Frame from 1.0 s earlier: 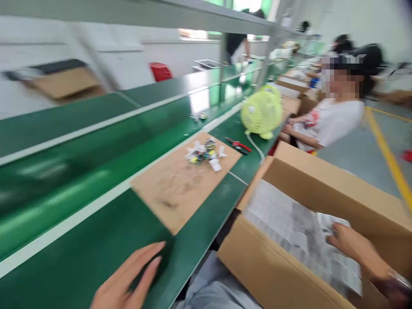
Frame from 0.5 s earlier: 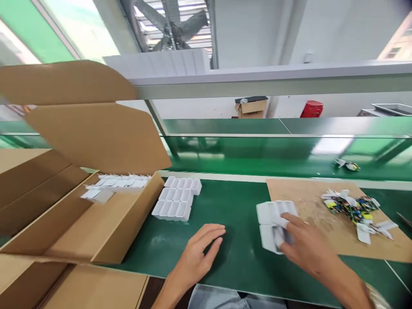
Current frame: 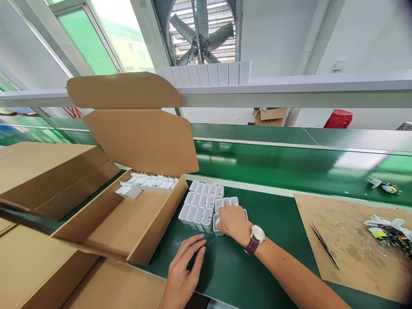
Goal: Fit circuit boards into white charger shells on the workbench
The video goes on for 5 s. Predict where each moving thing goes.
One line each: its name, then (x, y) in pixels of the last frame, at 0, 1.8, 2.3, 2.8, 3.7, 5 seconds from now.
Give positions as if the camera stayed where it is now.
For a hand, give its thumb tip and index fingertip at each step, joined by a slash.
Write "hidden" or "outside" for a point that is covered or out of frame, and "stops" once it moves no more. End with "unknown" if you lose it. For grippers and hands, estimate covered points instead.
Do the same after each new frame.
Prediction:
second bunch of white charger shells: hidden hidden hidden hidden (180, 249) (189, 238)

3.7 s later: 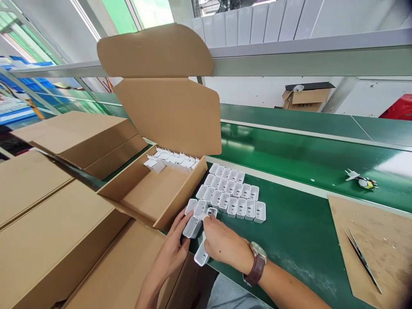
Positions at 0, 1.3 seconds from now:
second bunch of white charger shells: (200, 227) (208, 219)
left hand: (185, 236)/(193, 212) (209, 229)/(208, 214)

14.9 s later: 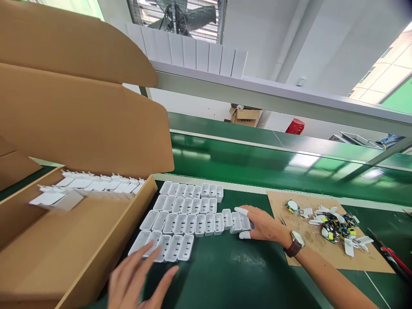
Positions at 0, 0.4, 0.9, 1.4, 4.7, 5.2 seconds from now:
short row of white charger shells: (239, 221) (242, 219) (227, 206) stops
left hand: (169, 267)/(164, 250) (226, 230)/(233, 221) (225, 238)/(231, 238) (150, 242)/(133, 230) unknown
right hand: (242, 237)/(233, 210) (243, 231)/(238, 211) (229, 216)/(222, 200) (241, 238)/(232, 211) outside unknown

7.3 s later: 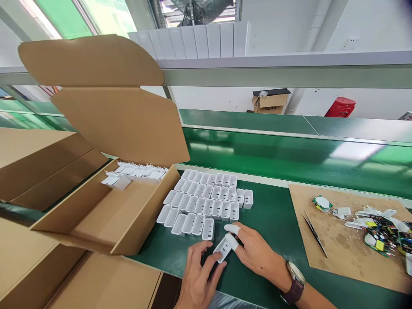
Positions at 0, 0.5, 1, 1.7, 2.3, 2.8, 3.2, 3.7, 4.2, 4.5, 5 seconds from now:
white charger shell: (224, 248) (216, 227) (212, 226) (212, 226) (212, 226) hidden hidden hidden hidden hidden hidden
white charger shell: (248, 198) (248, 198) (239, 233) (221, 227) (220, 227) (270, 242) (274, 222) (270, 220) (265, 218) stops
metal tweezers: (315, 234) (315, 234) (315, 234) (315, 234) (308, 227) (306, 233) (321, 232) stops
circuit board with white plug cap: (323, 203) (323, 203) (323, 203) (323, 203) (323, 203) (323, 203) (323, 203) (319, 196) (280, 205) stops
left hand: (217, 260)/(220, 254) (218, 233)/(217, 232) (200, 232)/(190, 222) (173, 222)/(160, 217) (218, 238)/(220, 231) (271, 255)/(270, 253) (278, 232)/(273, 232) unknown
right hand: (231, 237)/(223, 232) (254, 208)/(252, 188) (251, 243)/(237, 225) (228, 239)/(220, 227) (299, 222)/(295, 208) (325, 250)/(319, 244) (343, 248)/(339, 246) (327, 205)/(321, 204) (281, 214)/(283, 203) (294, 220)/(285, 206) (291, 217)/(284, 199)

